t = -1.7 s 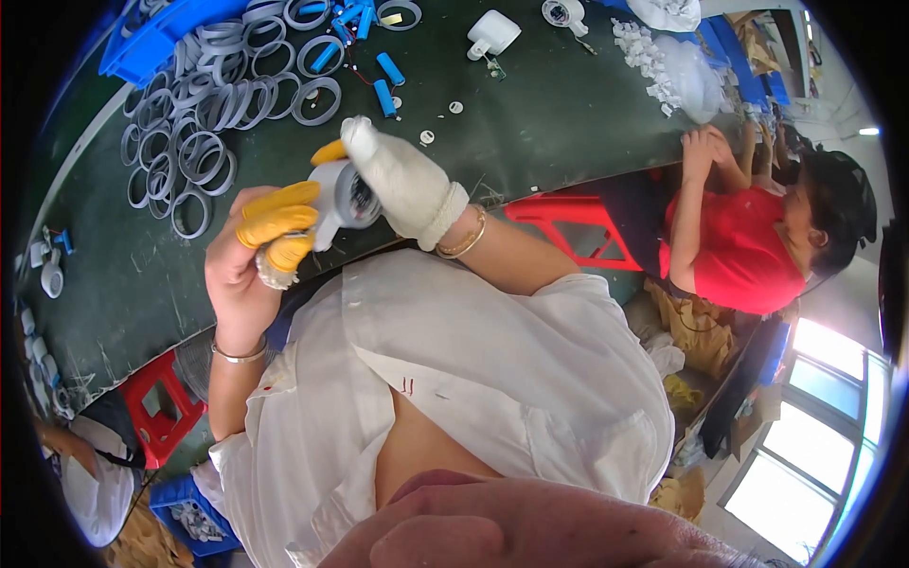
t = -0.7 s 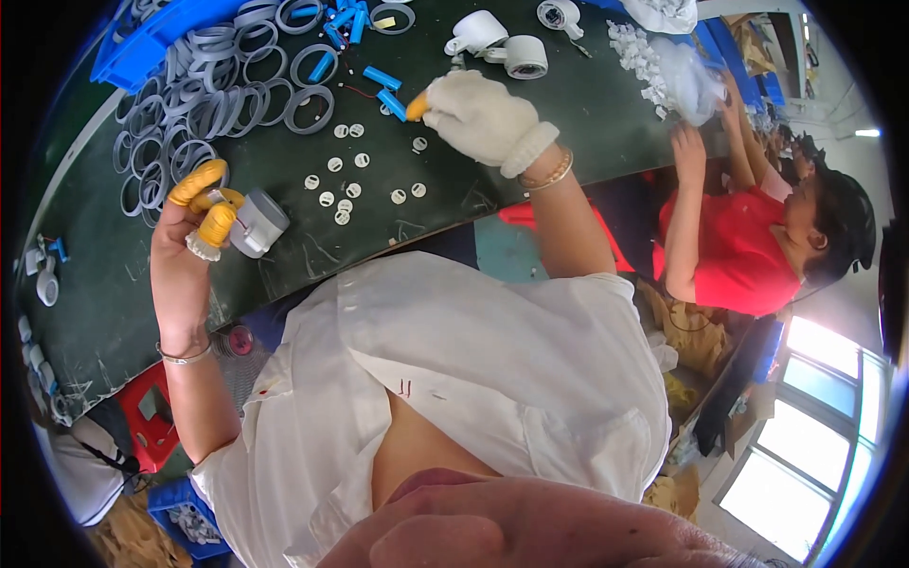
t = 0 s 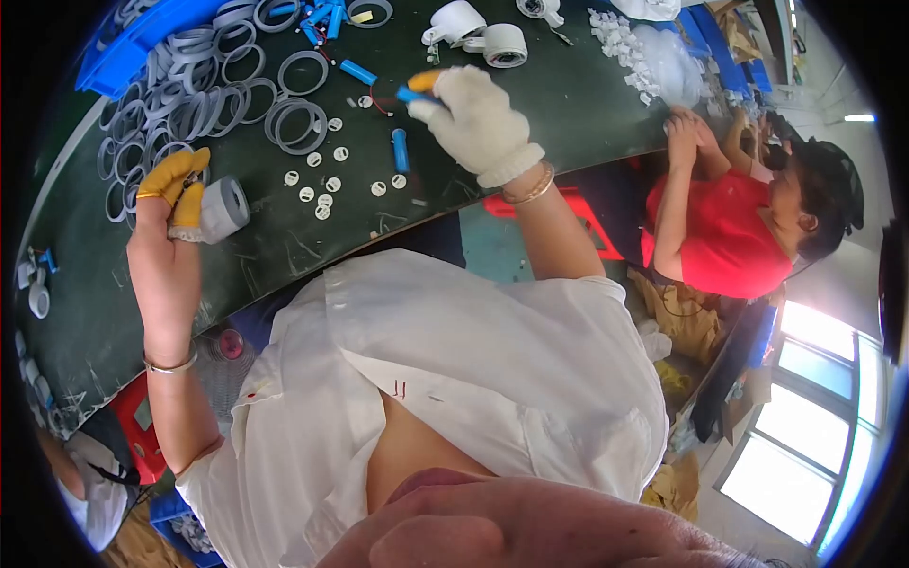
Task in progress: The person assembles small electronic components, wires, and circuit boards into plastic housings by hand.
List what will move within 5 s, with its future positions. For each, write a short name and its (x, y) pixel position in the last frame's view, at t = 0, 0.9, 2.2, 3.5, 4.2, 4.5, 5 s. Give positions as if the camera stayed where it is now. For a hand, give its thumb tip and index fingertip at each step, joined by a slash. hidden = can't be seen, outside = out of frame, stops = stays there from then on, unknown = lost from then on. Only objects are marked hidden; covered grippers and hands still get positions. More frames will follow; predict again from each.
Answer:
white plastic housing with grey rim: (220, 209) (269, 191) (275, 196) (297, 228) (252, 198) (101, 272) hidden
white plastic housing with circuit board: (503, 45) (503, 45) (503, 45) (503, 45) (503, 45) (478, 38) (428, 26)
white plastic housing with circuit board: (456, 21) (456, 21) (456, 21) (456, 21) (456, 21) (461, 21) (364, 84)
blue battery with wires: (401, 149) (427, 183) (435, 197) hidden hidden (95, 261) hidden
blue battery with wires: (415, 97) (441, 117) stops
left hand: (190, 205)/(186, 177) (227, 188)/(219, 152) (243, 193)/(241, 163) (262, 218)/(265, 193) (234, 229)/(212, 211) (55, 307)/(46, 292) (225, 185)/(220, 152)
right hand: (417, 107)/(430, 91) (485, 210)/(510, 203) (423, 177)/(402, 153) (305, 209)/(316, 188) (278, 241)/(276, 222) (476, 19)/outside (420, 44)/outside

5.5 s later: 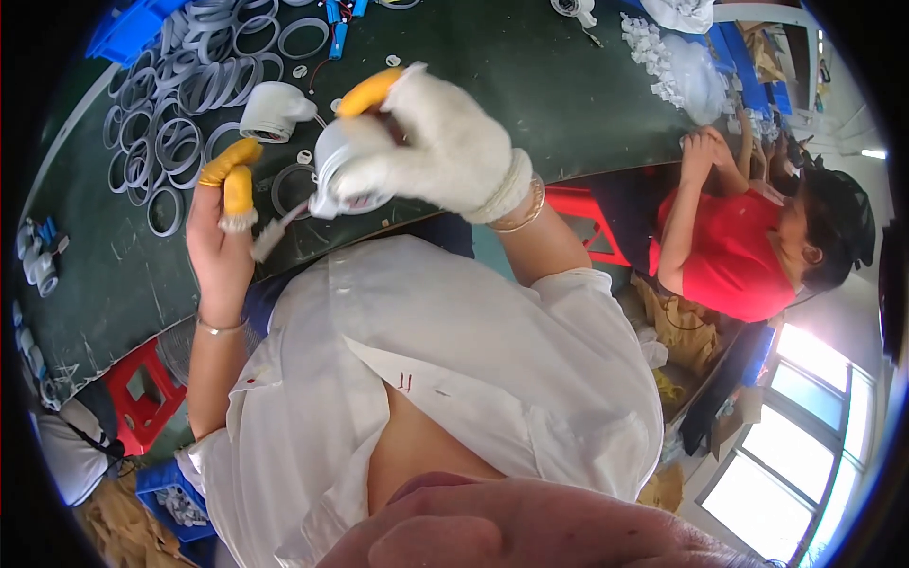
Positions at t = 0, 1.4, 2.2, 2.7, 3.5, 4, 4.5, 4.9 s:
white plastic housing with circuit board: (348, 168) (281, 176) (264, 177) (273, 179) (303, 259) (294, 229) (287, 176) (286, 178)
grey plastic ring: (295, 192) (290, 206) (297, 215) (295, 219) (352, 221) (324, 166) (294, 207) (292, 208)
left hand: (252, 181)/(240, 147) (319, 239)/(264, 155) (311, 234)/(235, 149) (315, 231)/(245, 149) (315, 282)/(317, 216) (303, 237)/(303, 182) (311, 246)/(274, 152) (316, 240)/(267, 156)
right hand: (344, 192)/(367, 116) (334, 213)/(337, 178) (349, 223)/(339, 188) (346, 224)/(335, 187) (388, 182)/(363, 167) (373, 192)/(355, 174) (345, 209)/(325, 183) (333, 207)/(321, 182)

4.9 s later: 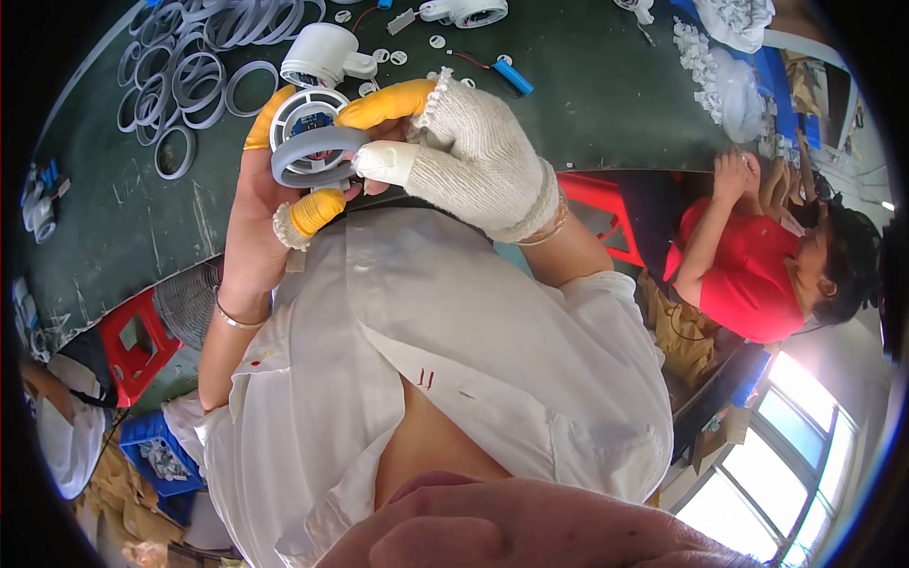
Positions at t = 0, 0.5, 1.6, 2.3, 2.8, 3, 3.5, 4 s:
white plastic housing with circuit board: (313, 126) (349, 153) (318, 132) (359, 154) (382, 146) (336, 185) (304, 192) (328, 179)
blue battery with wires: (513, 77) (513, 77) (513, 77) (513, 77) (513, 77) (496, 94) (430, 168) (404, 145)
grey plastic ring: (320, 156) (358, 161) (330, 154) (368, 147) (392, 143) (350, 176) hidden hidden
left hand: (340, 196)/(293, 102) (371, 203)/(330, 113) (350, 192)/(299, 101) (377, 214)/(353, 140) (319, 215)/(307, 159) (275, 178)/(266, 127) (304, 152)/(303, 114) (299, 148)/(304, 116)
right hand: (367, 160)/(354, 133) (338, 188)/(339, 99) (376, 158)/(369, 122) (325, 170)/(351, 125) (392, 87)/(356, 93) (433, 73)/(444, 62) (398, 117)/(401, 113) (348, 151)/(360, 117)

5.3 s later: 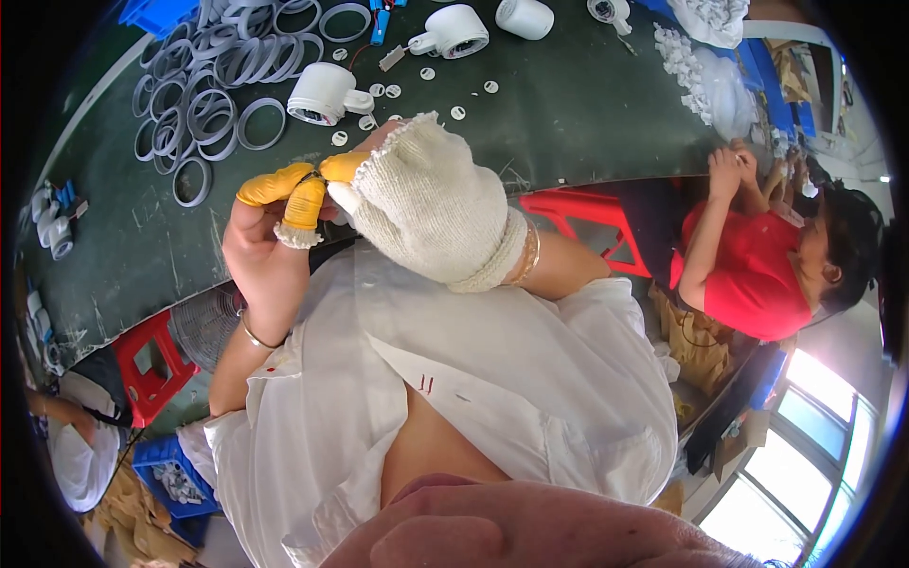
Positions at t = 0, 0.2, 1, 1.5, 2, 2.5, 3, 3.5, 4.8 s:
white plastic housing with circuit board: (335, 207) (251, 220) (63, 280) stops
white plastic housing with circuit board: (322, 94) (322, 94) (278, 146) (245, 191) (285, 181) (279, 180) (299, 213) (316, 161) (387, 151)
grey plastic ring: (344, 23) (344, 23) (344, 23) (349, 50) (348, 63) (348, 63) (328, 155) (334, 182) (408, 151)
left hand: (314, 201)/(301, 174) (312, 204)/(294, 178) (261, 187)/(235, 132) (232, 201)/(232, 160) (288, 190)/(267, 148) (286, 188)/(260, 148) (314, 229)/(296, 165) (315, 204)/(300, 133) (312, 277)/(291, 149)
right hand: (349, 206)/(353, 178) (344, 210)/(343, 182) (299, 165)/(314, 103) (371, 66)/(387, 54) (368, 9)/outside (427, 102)/(440, 93) (384, 165)/(363, 155) (379, 177)/(364, 165) (406, 98)/(373, 109)

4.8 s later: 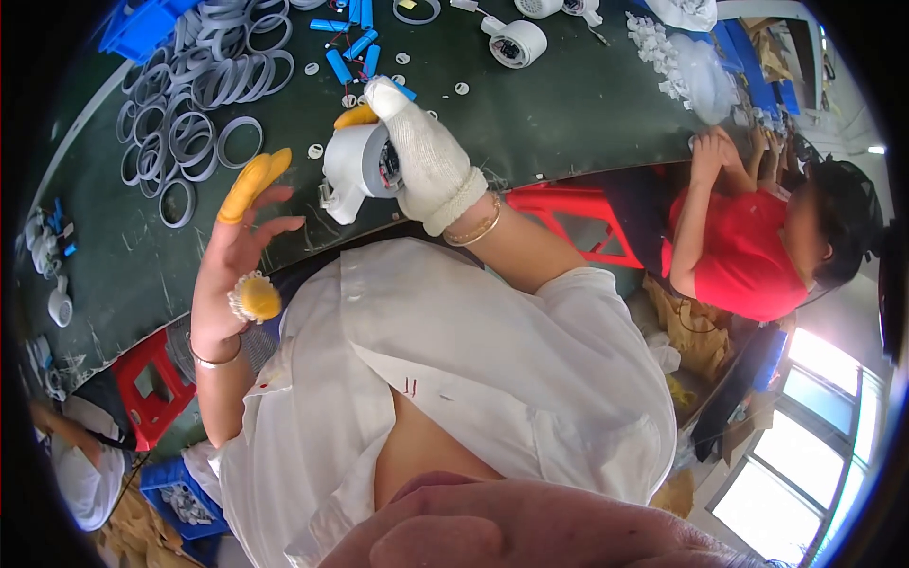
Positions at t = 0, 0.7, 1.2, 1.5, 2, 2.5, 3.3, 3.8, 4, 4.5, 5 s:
white plastic housing with circuit board: (361, 162) (289, 189) (323, 218) (316, 217) (314, 216) (314, 213) (325, 220) (322, 218) (321, 218) (318, 217) (316, 227)
blue battery with wires: (403, 89) (395, 96) (400, 229) (371, 222) (365, 200) (359, 179) hidden hidden hidden hidden hidden
grey plastic ring: (378, 160) (305, 189) hidden hidden hidden hidden hidden hidden hidden hidden hidden
left hand: (292, 292)/(265, 168) (245, 192)/(241, 152) (310, 207)/(312, 167) (307, 209)/(308, 181) (289, 209)/(289, 183) (285, 209)/(284, 177) (288, 209)/(289, 185) (296, 209)/(277, 184) (291, 213)/(263, 191) (269, 197)/(267, 175) (291, 211)/(278, 181)
right hand: (372, 108)/(343, 121) (425, 139)/(441, 125) (346, 175)/(312, 136) (334, 190)/(324, 185) (332, 196)/(327, 171) (324, 207)/(331, 181) (331, 194)/(339, 175) (325, 218)/(331, 190) (317, 213)/(315, 186) (316, 192)/(333, 170) (326, 194)/(332, 172)

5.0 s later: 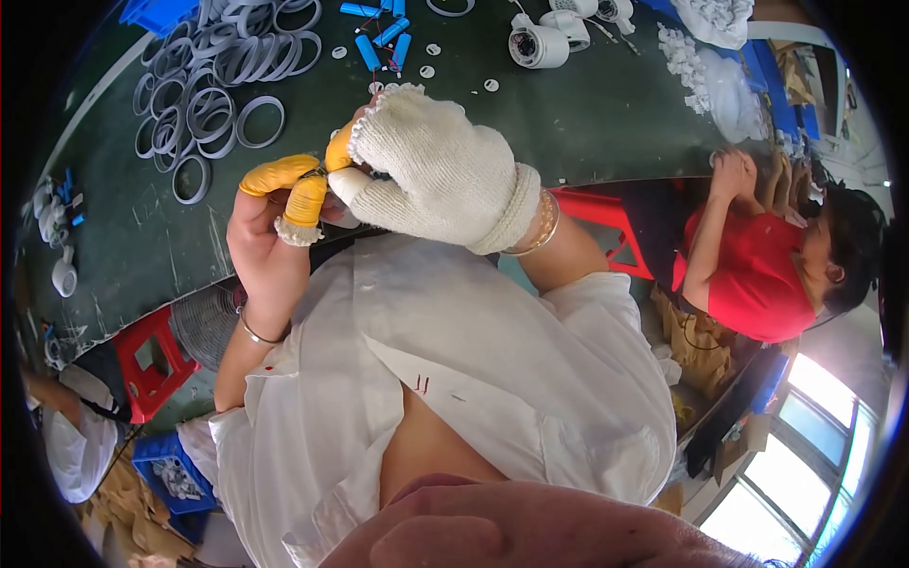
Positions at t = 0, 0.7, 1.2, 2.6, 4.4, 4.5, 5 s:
white plastic housing with circuit board: (341, 213) (321, 203) (54, 214) (60, 227) stops
white plastic housing with circuit board: (538, 45) (538, 45) (538, 45) (182, 192) (301, 146) (300, 146) (328, 167)
grey plastic ring: (260, 122) (260, 122) (260, 122) (337, 133) (323, 176) (319, 177) (331, 175)
left hand: (313, 194)/(302, 163) (276, 196)/(256, 172) (92, 206)/(70, 194) (182, 243)/(204, 184) (313, 215)/(289, 116) (331, 218)/(286, 117) (354, 220)/(310, 130)
right hand: (351, 180)/(359, 159) (330, 202)/(346, 174) outside (380, 128)/(378, 126) (361, 179)/(353, 153) (358, 183)/(353, 152) (351, 179)/(359, 120)

